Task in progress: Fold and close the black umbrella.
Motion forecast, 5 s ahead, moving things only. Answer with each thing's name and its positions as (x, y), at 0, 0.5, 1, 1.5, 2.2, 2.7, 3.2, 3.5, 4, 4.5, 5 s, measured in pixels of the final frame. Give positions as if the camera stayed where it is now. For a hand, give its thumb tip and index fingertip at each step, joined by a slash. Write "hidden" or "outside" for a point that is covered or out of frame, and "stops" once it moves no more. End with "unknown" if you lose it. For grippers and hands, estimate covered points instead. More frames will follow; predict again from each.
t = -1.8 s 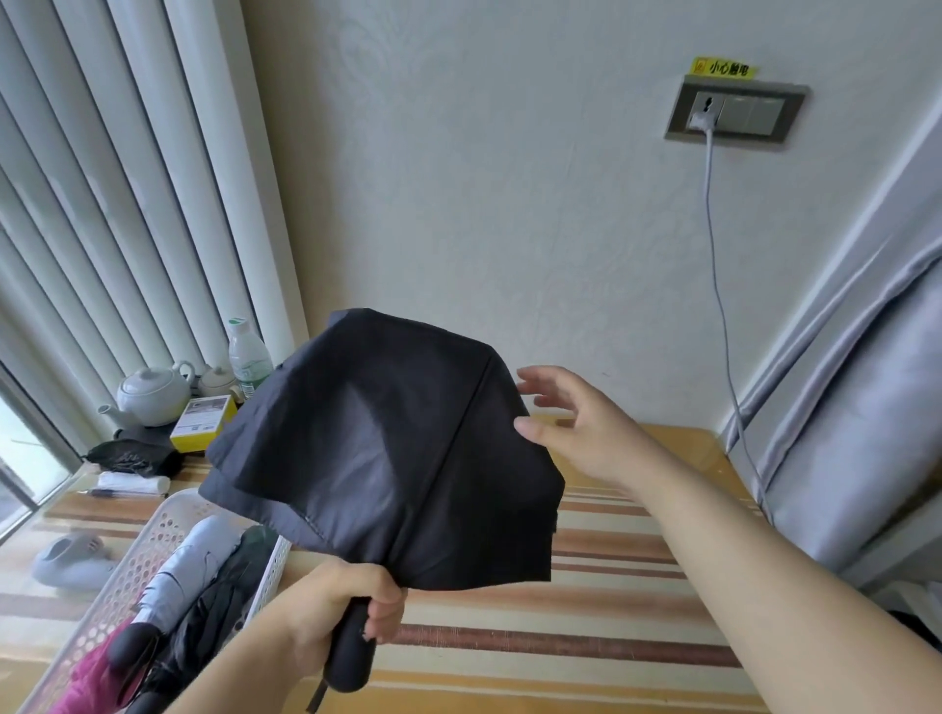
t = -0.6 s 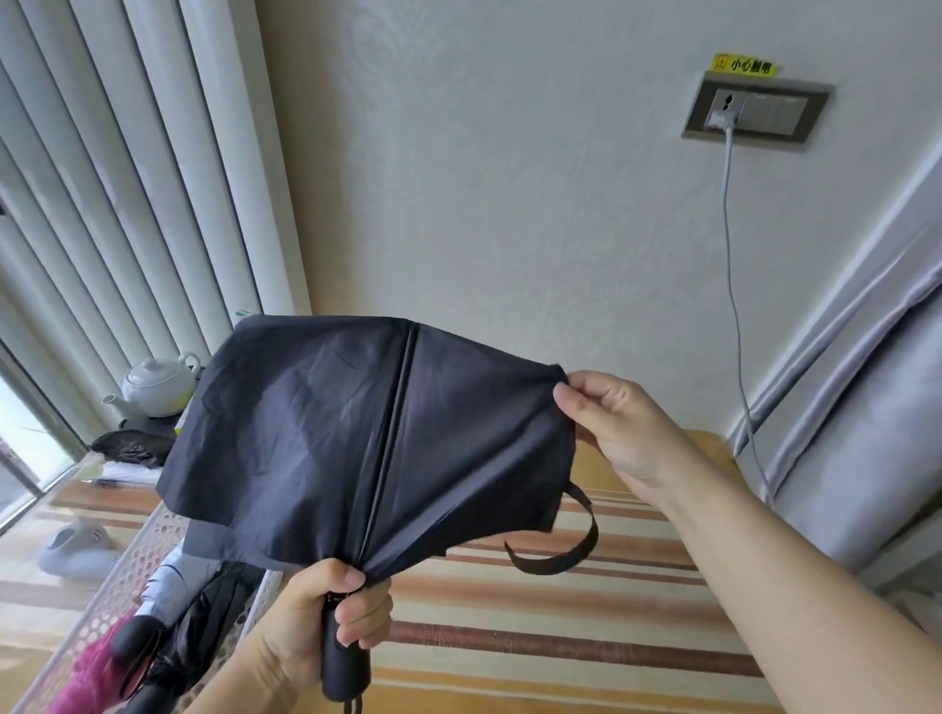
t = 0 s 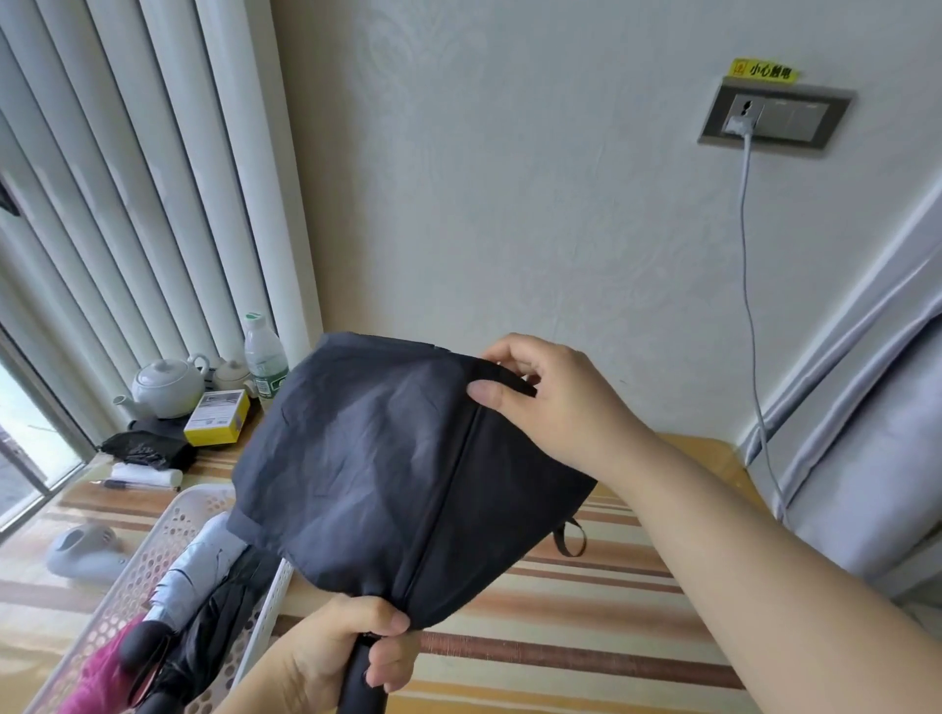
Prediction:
black folding umbrella: (419, 486) (437, 481) (415, 467) (408, 476) (408, 472) (420, 481) (403, 482) (386, 477) (392, 480) (386, 471) (412, 480)
left hand: (411, 652)/(402, 638) (442, 623)/(473, 653) (432, 569)/(418, 590) (420, 612)/(384, 620) (425, 599)/(428, 587) (424, 626)/(418, 639) (421, 645)/(411, 644) (417, 639)/(406, 637) (406, 626)/(402, 638) (404, 617)/(397, 626) (421, 656)/(409, 655)
right hand: (466, 384)/(466, 372) (484, 373)/(482, 356) (536, 421)/(537, 419) (534, 487)/(526, 499) (560, 446)/(529, 450) (544, 369)/(567, 416) (562, 336)/(544, 334) (557, 360)/(541, 342) (528, 386)/(528, 404) (546, 368)/(531, 349) (540, 378)/(566, 414)

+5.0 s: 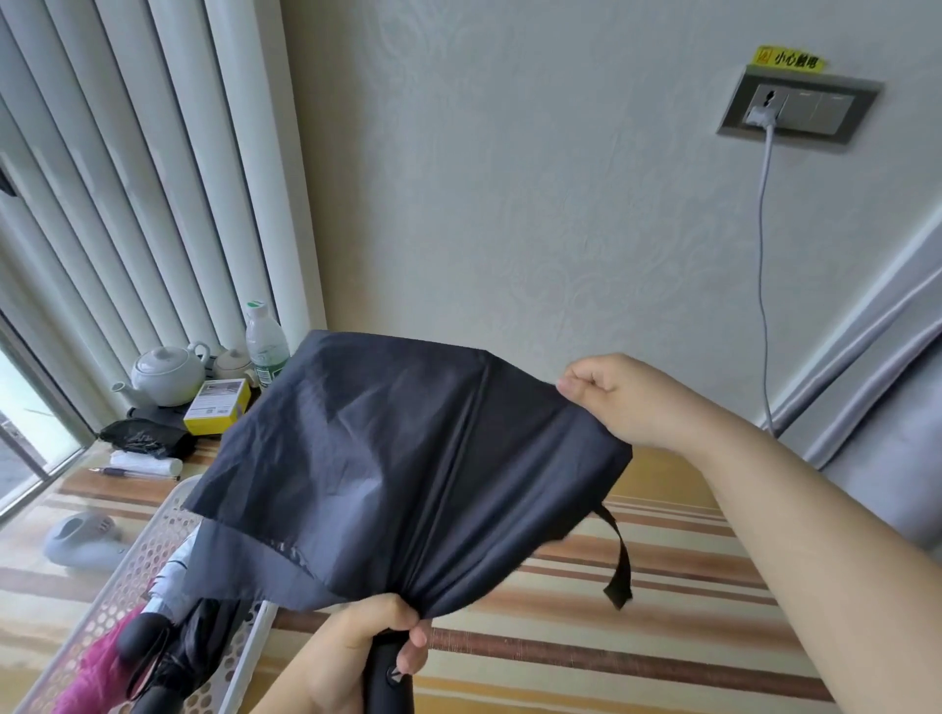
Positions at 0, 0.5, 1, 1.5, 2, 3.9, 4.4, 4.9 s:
black folding umbrella: (419, 478) (432, 502) (435, 498) (438, 503) (428, 493) (449, 510) (437, 507) (417, 492)
left hand: (429, 662)/(415, 658) (450, 669)/(424, 692) (491, 615)/(493, 614) (483, 637)/(475, 629) (432, 648)/(406, 651) unknown
right hand: (553, 375)/(578, 412) (477, 387)/(515, 395) (437, 493)/(468, 481) (461, 460)/(540, 413) (586, 509)/(558, 440) (517, 380)/(534, 376) (499, 395)/(498, 396) (559, 440)/(559, 486)

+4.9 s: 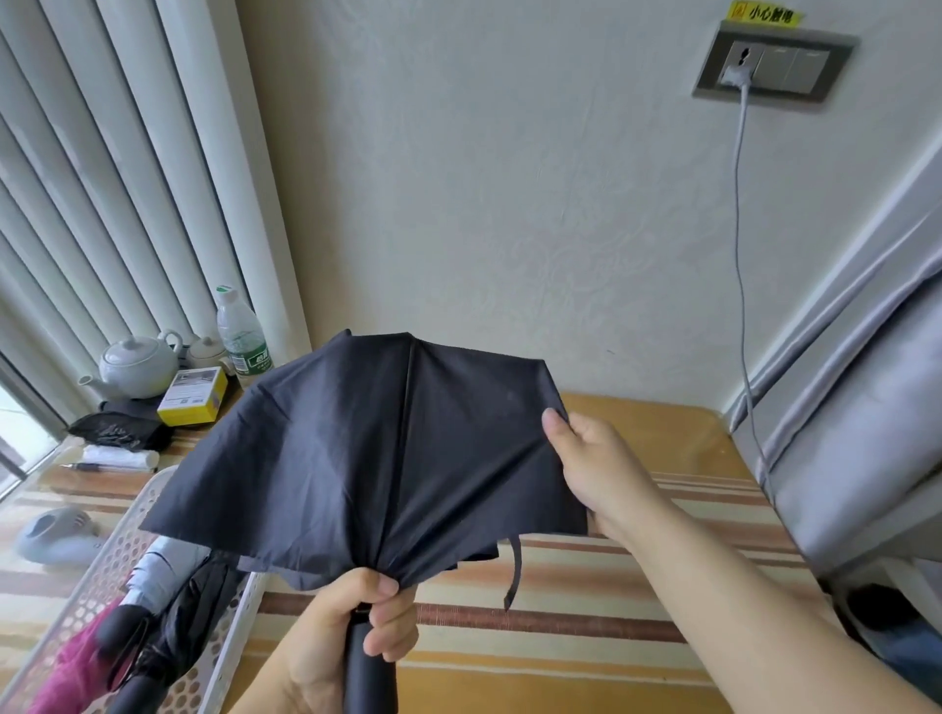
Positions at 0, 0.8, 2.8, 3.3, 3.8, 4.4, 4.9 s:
black folding umbrella: (390, 471) (398, 467) (369, 480) (361, 475) (382, 474) (422, 458) (407, 471)
left hand: (409, 625)/(374, 627) (424, 604)/(389, 614) unknown
right hand: (535, 414)/(536, 459) (511, 403)/(504, 403) (521, 390)/(500, 368) (513, 376)/(498, 371) (500, 371)/(515, 373) (413, 462)/(452, 410) (434, 422)/(521, 303)

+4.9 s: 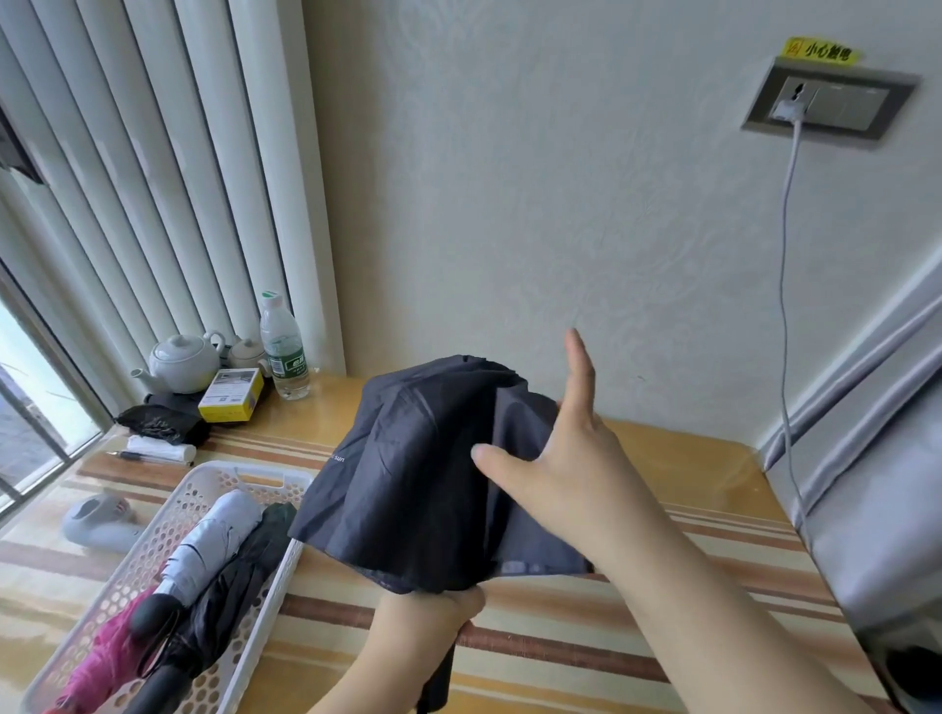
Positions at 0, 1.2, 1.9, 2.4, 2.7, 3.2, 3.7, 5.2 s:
black folding umbrella: (442, 486) (448, 496) (409, 471) (427, 455) (424, 443) (464, 470) (451, 468) (441, 471)
left hand: (485, 587)/(466, 596) (471, 672)/(423, 680) (439, 614)/(401, 638) (448, 595)/(411, 617) (444, 582)/(403, 596) (471, 633)/(427, 647) (504, 588)/(462, 617) (497, 603)/(456, 675)
right hand: (474, 440)/(565, 328) (527, 386)/(541, 392) (563, 453)/(556, 391) (564, 383)/(556, 368) (594, 381)/(604, 369) (538, 372)/(531, 393) (502, 405)/(548, 381) (484, 434)/(597, 355)

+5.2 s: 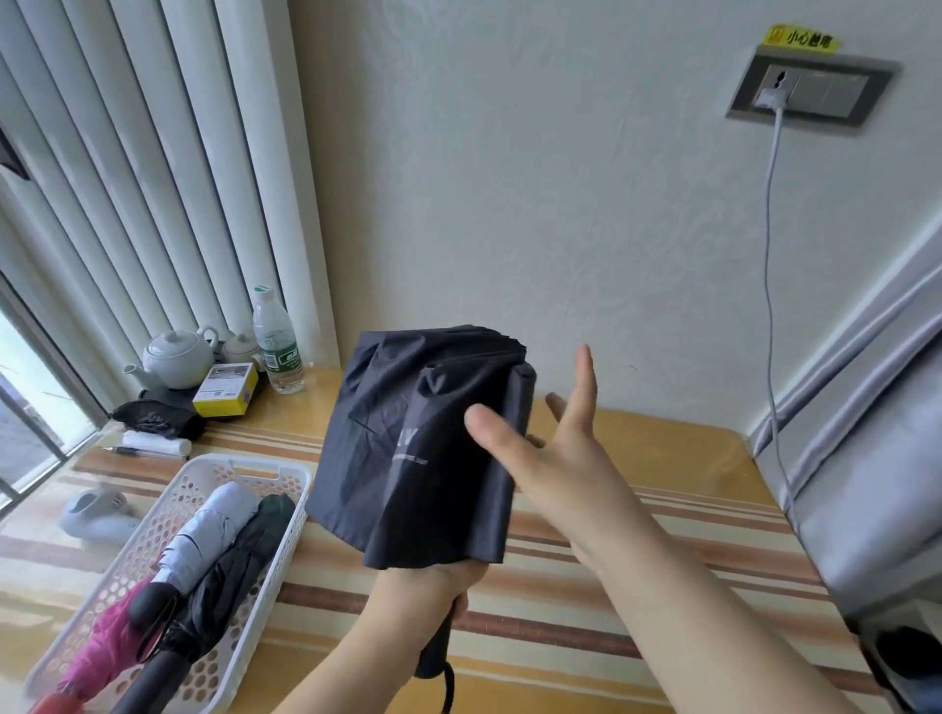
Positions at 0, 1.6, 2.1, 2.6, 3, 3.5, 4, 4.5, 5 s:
black folding umbrella: (430, 456) (423, 457) (451, 479) (430, 478) (427, 461) (435, 470) (430, 450) (437, 445) (419, 430)
left hand: (486, 583)/(444, 649) (405, 609)/(370, 593) unknown
right hand: (467, 416)/(580, 340) (591, 398)/(602, 398) (510, 396)/(526, 411) (538, 393)/(536, 394) (567, 370)/(577, 422) (564, 392)/(559, 392) (559, 435)/(564, 447) (584, 370)/(611, 415) (530, 399)/(553, 386)

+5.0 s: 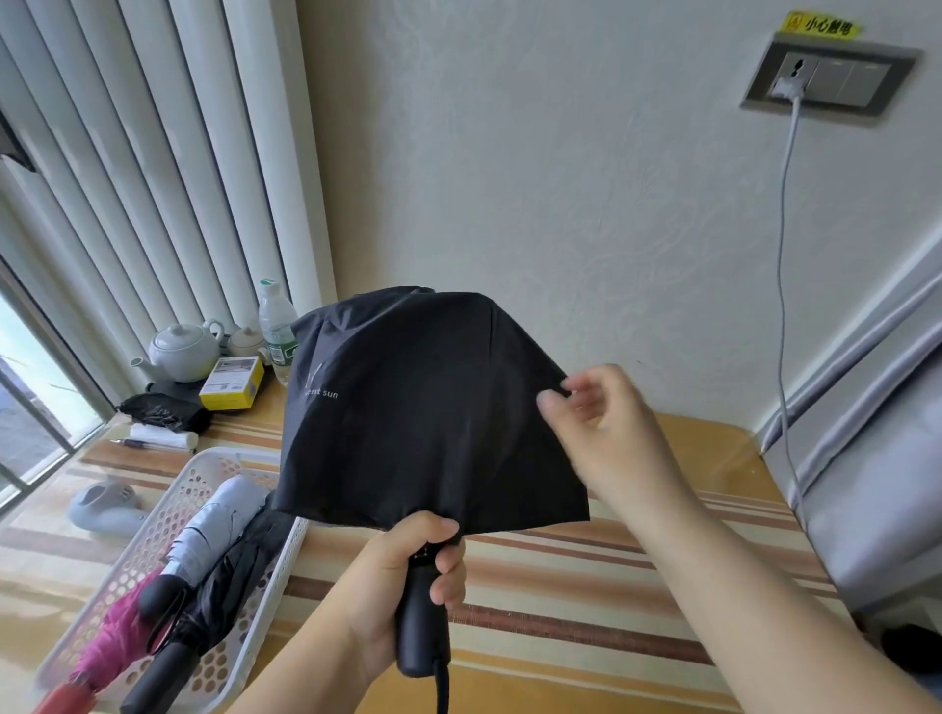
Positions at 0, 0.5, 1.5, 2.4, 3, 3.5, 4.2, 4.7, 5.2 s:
black folding umbrella: (430, 424) (472, 429) (467, 418) (466, 427) (458, 415) (440, 411) (430, 388) (424, 383) (413, 385)
left hand: (466, 544)/(436, 572) (523, 554)/(498, 532) (542, 542)/(496, 530) (459, 531)/(436, 529) (451, 549)/(407, 525) (437, 532)/(403, 510) (425, 492)/(412, 474) (432, 494)/(406, 480) (421, 504)/(387, 501)
right hand: (541, 393)/(564, 380) (459, 437)/(515, 392) (469, 429)/(543, 331) (602, 379)/(599, 341) (583, 417)/(573, 412) (605, 335)/(579, 350) (617, 327)/(612, 318) (578, 339)/(581, 302) (576, 332)/(565, 327)

